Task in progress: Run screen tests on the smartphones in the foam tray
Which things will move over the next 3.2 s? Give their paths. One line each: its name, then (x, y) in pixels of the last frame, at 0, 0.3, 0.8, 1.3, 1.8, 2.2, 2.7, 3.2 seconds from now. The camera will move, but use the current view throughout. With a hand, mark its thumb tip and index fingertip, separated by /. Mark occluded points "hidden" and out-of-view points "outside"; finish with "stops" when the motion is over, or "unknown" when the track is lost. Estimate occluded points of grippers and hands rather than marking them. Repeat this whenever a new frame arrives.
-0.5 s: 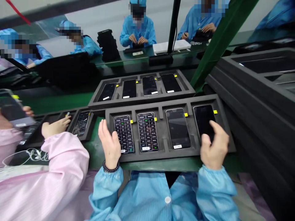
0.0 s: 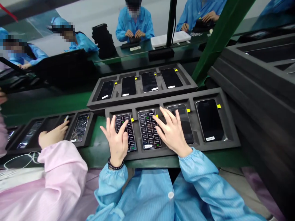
left hand: (125, 132)/(128, 121) (119, 135)/(121, 123) (119, 161)/(120, 145) (124, 168)/(121, 154) (122, 167)/(118, 154) (121, 167)/(120, 152) stops
right hand: (157, 126)/(153, 117) (163, 127)/(158, 118) (161, 144)/(156, 133) (151, 154)/(144, 147) (149, 156)/(144, 147) (150, 155)/(145, 147) (150, 154)/(144, 146) (152, 154)/(144, 147)

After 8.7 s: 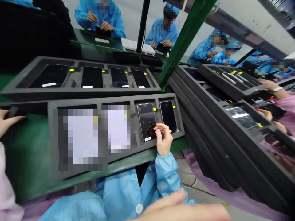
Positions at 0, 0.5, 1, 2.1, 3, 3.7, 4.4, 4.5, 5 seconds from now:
right hand: (158, 129)/(156, 126) (146, 127)/(143, 125) (143, 126)/(139, 126) (142, 125)/(138, 128) (122, 133)/(117, 118) (122, 132)/(121, 115) (131, 117)/(127, 108) (125, 112)/(123, 104) (120, 118)/(121, 111)

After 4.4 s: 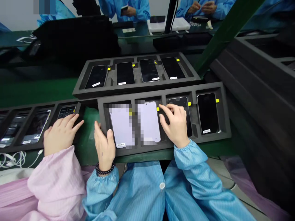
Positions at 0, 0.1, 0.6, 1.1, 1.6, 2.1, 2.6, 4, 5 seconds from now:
smartphone with lit test screen: (149, 123) (149, 123) (151, 127) (170, 165) (183, 182) (195, 201) (184, 188) (185, 184) (149, 124)
clear screen film with yellow tab: (149, 123) (149, 123) (151, 127) (170, 165) (183, 189) (197, 215) (185, 206) (158, 166) (149, 124)
left hand: (110, 130)/(96, 118) (114, 132)/(99, 118) (143, 138)/(133, 120) (160, 145)/(159, 135) (167, 164)/(162, 149) (175, 180)/(174, 159) (172, 170)/(168, 152) (176, 169)/(178, 150) (148, 124)/(144, 116)
right hand: (162, 114)/(158, 105) (156, 109)/(154, 101) (153, 116)/(154, 110) (184, 140)/(184, 132) (206, 194)/(196, 188) outside outside/(196, 199) (188, 136)/(174, 136) (186, 130)/(179, 131)

